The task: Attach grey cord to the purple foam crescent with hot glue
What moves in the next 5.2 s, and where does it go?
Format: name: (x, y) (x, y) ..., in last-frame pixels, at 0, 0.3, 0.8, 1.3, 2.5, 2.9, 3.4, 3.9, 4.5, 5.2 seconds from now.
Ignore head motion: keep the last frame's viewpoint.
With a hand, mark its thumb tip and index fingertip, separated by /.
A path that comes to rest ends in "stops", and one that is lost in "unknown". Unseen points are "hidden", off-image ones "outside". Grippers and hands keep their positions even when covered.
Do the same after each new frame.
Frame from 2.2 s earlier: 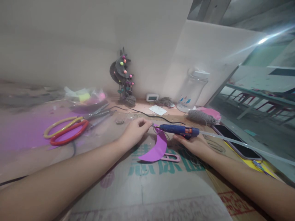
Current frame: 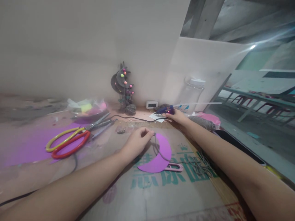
purple foam crescent: (162, 158) (163, 158) (161, 156) (162, 158) (164, 166) (164, 165) (166, 168) (166, 169) (168, 172) (165, 161)
grey cord: (158, 149) (158, 149) (158, 146) (163, 136) (164, 137) (162, 140) (162, 139) (162, 139) (162, 140) (160, 134)
left hand: (153, 132)/(151, 138) (154, 131)/(150, 138) (151, 129)/(149, 136) (153, 131)/(150, 138) (158, 137)/(154, 142) (157, 136)/(153, 142) (160, 138)/(154, 143) (160, 138)/(154, 144) (162, 140)/(157, 146) (156, 133)/(152, 139)
right hand: (166, 115)/(168, 114) (174, 116)/(174, 113) (170, 157)/(173, 153) (172, 129)/(167, 126) (167, 132)/(165, 134) (168, 138)/(168, 138) (167, 135)/(166, 136) (166, 134)/(165, 136) (165, 135)/(165, 137) (171, 130)/(171, 136)

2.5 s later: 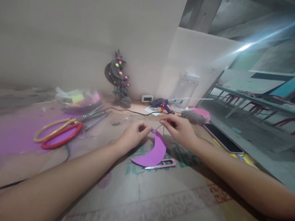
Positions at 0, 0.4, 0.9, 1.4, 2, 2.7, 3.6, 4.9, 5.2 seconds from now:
purple foam crescent: (157, 154) (157, 154) (159, 156) (159, 157) (160, 159) (158, 150) (154, 137) (158, 149) (156, 149)
grey cord: (158, 128) (156, 131) (157, 130) (156, 130) (156, 131) (155, 125) (143, 118) (151, 126) (151, 126)
pink utility knife: (165, 163) (165, 163) (165, 163) (165, 163) (165, 163) (165, 163) (162, 163) (160, 122) (160, 122)
left hand: (152, 128)/(148, 133) (152, 127)/(148, 133) (154, 129)/(149, 134) (154, 130)/(149, 135) (156, 131)/(151, 137) (151, 124)/(147, 130) (143, 117)/(141, 124) (149, 123)/(146, 130) (150, 123)/(148, 130)
right hand: (161, 123)/(159, 125) (161, 129)/(161, 129) (161, 126)/(160, 128) (160, 126)/(159, 128) (159, 127)/(159, 128) (165, 122)/(165, 127) (165, 174)/(170, 164) (160, 129)/(159, 133) (157, 133)/(161, 139)

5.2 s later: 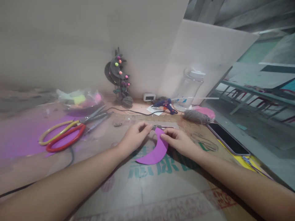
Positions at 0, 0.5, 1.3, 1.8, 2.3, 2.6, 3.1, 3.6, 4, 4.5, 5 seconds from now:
purple foam crescent: (159, 152) (159, 148) (160, 148) (160, 148) (160, 147) (160, 141) (161, 146) (160, 152) (159, 152) (167, 130) (168, 128)
left hand: (152, 125)/(150, 132) (157, 132)/(156, 134) (148, 124)/(148, 125) (146, 125)/(148, 123) (148, 126)/(150, 124) (144, 124)/(148, 123) (149, 124)/(150, 123) (153, 127)/(153, 130) (153, 127)/(152, 131) (147, 121)/(145, 125) (153, 127)/(151, 132)
right hand: (160, 135)/(164, 141) (161, 134)/(164, 139) (162, 134)/(165, 138) (161, 133)/(164, 139) (161, 133)/(163, 138) (164, 130)/(165, 135) (163, 132)/(167, 139) (161, 134)/(165, 141) (160, 135)/(164, 141) (168, 131)/(173, 133) (168, 135)/(167, 136)

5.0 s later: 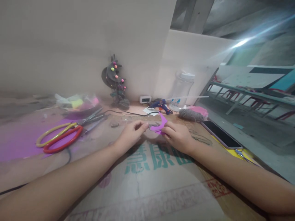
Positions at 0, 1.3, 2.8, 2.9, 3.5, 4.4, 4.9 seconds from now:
purple foam crescent: (162, 125) (163, 116) (162, 117) (160, 116) (157, 112) (157, 115) (157, 115)
blue hot glue gun: (159, 104) (159, 104) hidden (169, 99) (174, 124) (168, 130) (167, 130)
grey cord: (153, 125) (148, 129) (147, 130) (147, 129) (145, 126) (146, 129) (145, 129)
left hand: (148, 124)/(147, 130) (145, 121)/(144, 126) stops
right hand: (163, 131)/(163, 133) (163, 121)/(162, 126) unknown

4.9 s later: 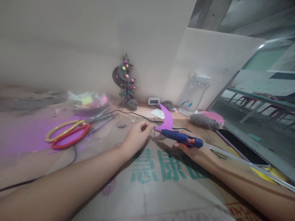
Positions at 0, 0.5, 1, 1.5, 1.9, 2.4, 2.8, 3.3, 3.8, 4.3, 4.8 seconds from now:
purple foam crescent: (168, 119) (169, 119) (169, 118) (169, 119) (171, 120) (174, 120) (171, 120) (166, 117) (163, 129) (172, 129) (172, 129)
blue hot glue gun: (183, 138) (182, 138) (182, 138) (183, 137) (203, 121) (171, 105) (170, 106) stops
grey cord: (154, 133) (154, 133) (154, 133) (155, 133) (155, 133) (155, 135) (154, 134) (154, 131) (156, 124) (160, 126) (162, 128)
right hand: (174, 141)/(179, 143) (175, 143)/(176, 141) (175, 142)/(176, 139) (175, 140)/(177, 139) (191, 124)/(189, 133) (168, 110)/(169, 110) unknown

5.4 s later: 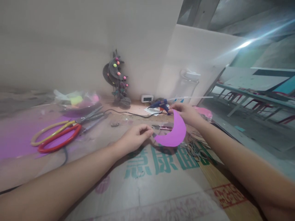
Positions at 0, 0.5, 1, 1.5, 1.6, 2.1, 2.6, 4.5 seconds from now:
purple foam crescent: (178, 132) (174, 126) (173, 128) (173, 125) (165, 117) (162, 114) (163, 110) (156, 110)
grey cord: (155, 139) (154, 131) (154, 129) (153, 129) (148, 124) (153, 128) (153, 125) (148, 123)
left hand: (154, 131)/(151, 137) (151, 128)/(150, 133) (152, 129)/(149, 136) (151, 127)/(148, 133) (147, 123)/(145, 129) (145, 120)/(143, 127) (150, 124)/(149, 129) (145, 122)/(144, 127)
right hand: (168, 111)/(170, 114) (159, 128)/(153, 122) (156, 130)/(157, 130) (158, 127)/(155, 124) (165, 121)/(160, 116) (163, 131)/(167, 137) (156, 126)/(158, 134) (196, 127)/(197, 113)

